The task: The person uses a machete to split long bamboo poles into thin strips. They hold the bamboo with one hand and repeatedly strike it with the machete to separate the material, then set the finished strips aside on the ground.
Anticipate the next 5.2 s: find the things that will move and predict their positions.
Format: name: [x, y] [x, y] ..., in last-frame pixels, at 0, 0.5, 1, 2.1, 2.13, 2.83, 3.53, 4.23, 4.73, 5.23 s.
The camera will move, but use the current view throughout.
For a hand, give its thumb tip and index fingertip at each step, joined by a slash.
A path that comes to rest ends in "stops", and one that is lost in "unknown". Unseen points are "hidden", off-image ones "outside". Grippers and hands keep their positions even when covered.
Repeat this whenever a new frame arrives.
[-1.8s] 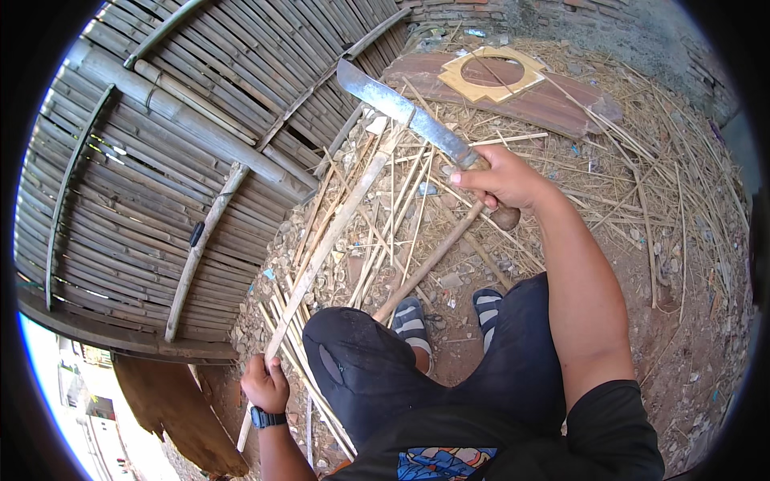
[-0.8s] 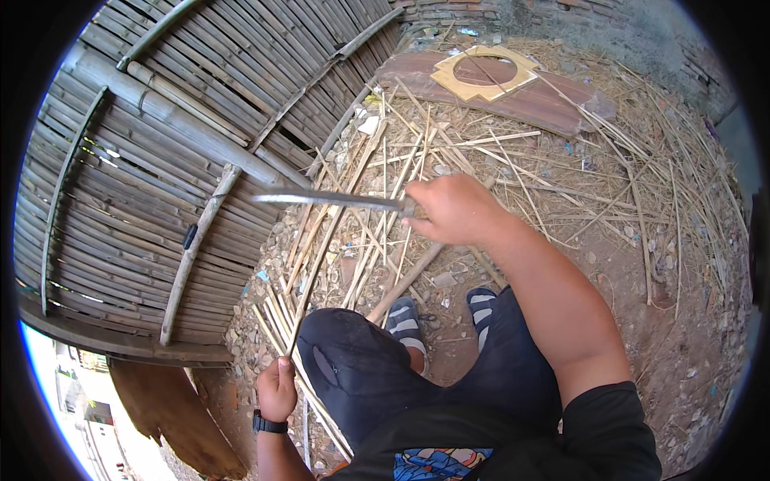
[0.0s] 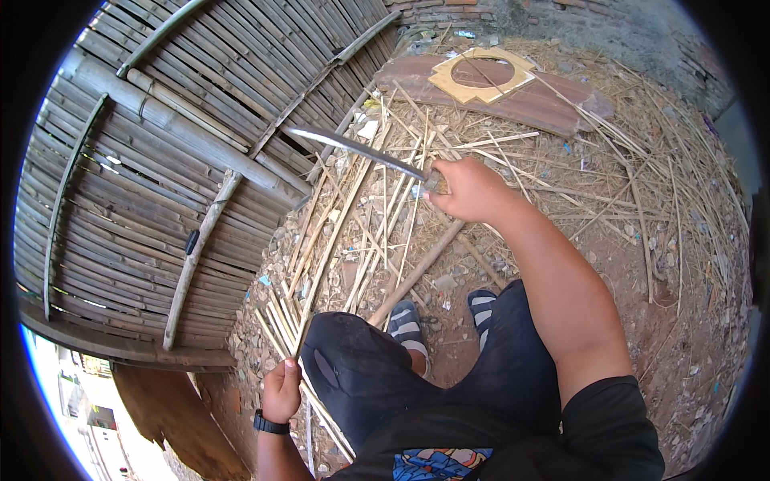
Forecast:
machete with wooden handle: [383, 159] [362, 209] [356, 288] [372, 250] [373, 248] [364, 262] [368, 220] [385, 219] [370, 222] [369, 151]
long split bamboo strip: [327, 253] [341, 263] [344, 271] [357, 280] [357, 280] [356, 285] [351, 273] [360, 277] [356, 277] [343, 252]
left hand: [288, 359]/[297, 382] [307, 360]/[319, 389] [314, 372]/[332, 399] [322, 369]/[337, 396] [322, 369]/[337, 396] [321, 372]/[336, 399] [317, 369]/[332, 397] [334, 381]/[342, 399] [329, 375]/[341, 396] [306, 316]/[321, 352]
right hand: [428, 201]/[434, 181] [420, 223]/[422, 211] [418, 263]/[416, 247] [438, 241]/[432, 224] [440, 236]/[434, 220] [432, 236]/[423, 225] [433, 219]/[426, 206] [446, 233]/[438, 218] [426, 240]/[424, 219] [398, 242]/[386, 234]

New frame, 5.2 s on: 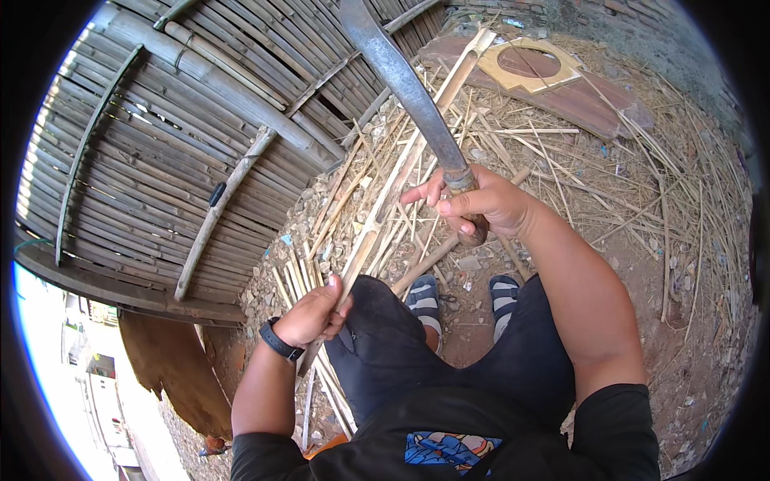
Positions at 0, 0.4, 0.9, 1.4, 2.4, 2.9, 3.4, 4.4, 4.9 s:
machete with wooden handle: [423, 114] [462, 93] [531, 80] [547, 109] [355, 179] [347, 218] [350, 214] [410, 217] [409, 229]
long split bamboo strip: [379, 214] [432, 183] [372, 178] [359, 161] [306, 206] [314, 212] [320, 210] [320, 209] [304, 232]
left hand: [333, 275]/[342, 314] [371, 220]/[368, 269] [288, 294]/[318, 279] [144, 238]/[181, 165] [176, 206]/[197, 202] [159, 219]/[189, 203] [154, 221]/[191, 200] [153, 224]/[191, 203] [133, 249]/[171, 239]
right hand: [442, 208]/[429, 199] [457, 182]/[444, 170] [495, 113]/[491, 111] [521, 123]/[519, 125] [363, 227]/[380, 219] [374, 264]/[380, 244] [374, 261]/[378, 248] [410, 256]/[417, 253] [414, 270]/[415, 270]

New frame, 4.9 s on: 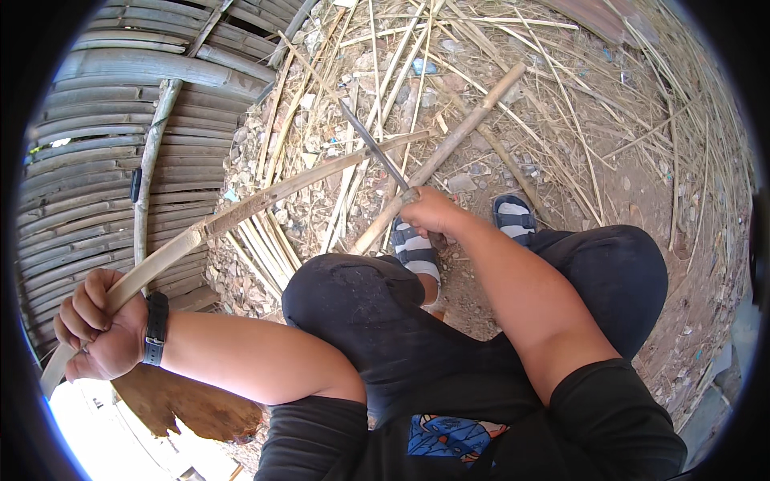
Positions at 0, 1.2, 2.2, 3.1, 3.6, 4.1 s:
machete with wooden handle: [383, 158] [385, 147] [392, 158] [330, 158] [339, 151] [322, 185]
right hand: [400, 214]/[401, 210] [393, 206]/[396, 198] [403, 210]/[407, 203] [377, 206]/[383, 186] [377, 206]/[384, 179] [366, 225]/[368, 208]

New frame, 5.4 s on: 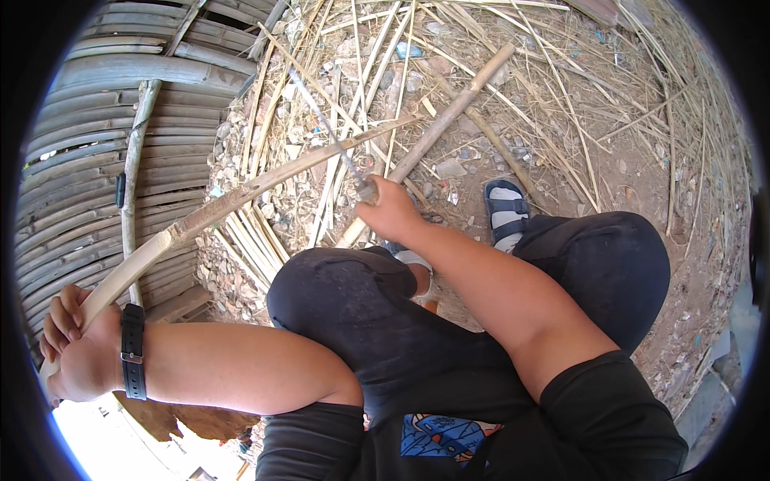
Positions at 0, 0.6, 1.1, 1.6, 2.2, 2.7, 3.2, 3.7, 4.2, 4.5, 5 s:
machete with wooden handle: [337, 142] [224, 212] [296, 144] [325, 135] [308, 155] [323, 128] [331, 123] [295, 117] [348, 119] [399, 140] [396, 146]
long split bamboo strip: [211, 213] [218, 208] [211, 211] [212, 211] [229, 222] [238, 228] [238, 220] [234, 207] [227, 206] [221, 202] [218, 205]
right hand: [357, 208]/[362, 188] [294, 236]/[302, 220] [331, 206]/[338, 190] [347, 201]/[353, 187] [360, 196]/[364, 176] [370, 183]/[375, 173] [367, 185]/[374, 171] [354, 174]/[357, 155] [371, 181]/[377, 169] [393, 182]/[402, 177] [385, 194]/[392, 188]

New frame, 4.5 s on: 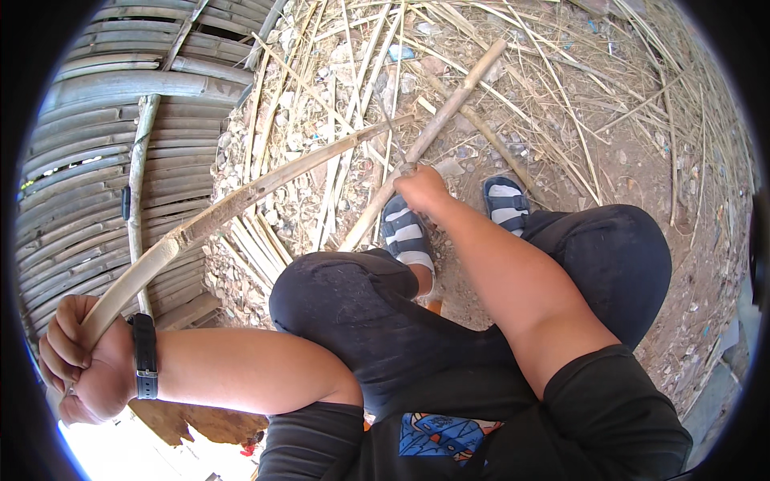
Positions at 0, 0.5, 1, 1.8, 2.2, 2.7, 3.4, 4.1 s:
machete with wooden handle: [395, 142] [391, 148] [371, 150] [309, 136] [403, 133] outside outside outside
long split bamboo strip: [217, 214] [215, 216] [214, 217] [210, 216] [199, 224] [152, 443] [272, 304] [272, 304]
right hand: [390, 184]/[399, 178] [383, 196]/[390, 189] [366, 198]/[370, 195] [350, 199]/[355, 183] [398, 184]/[406, 178] [532, 17]/[549, 30] outside outside/[578, 12]

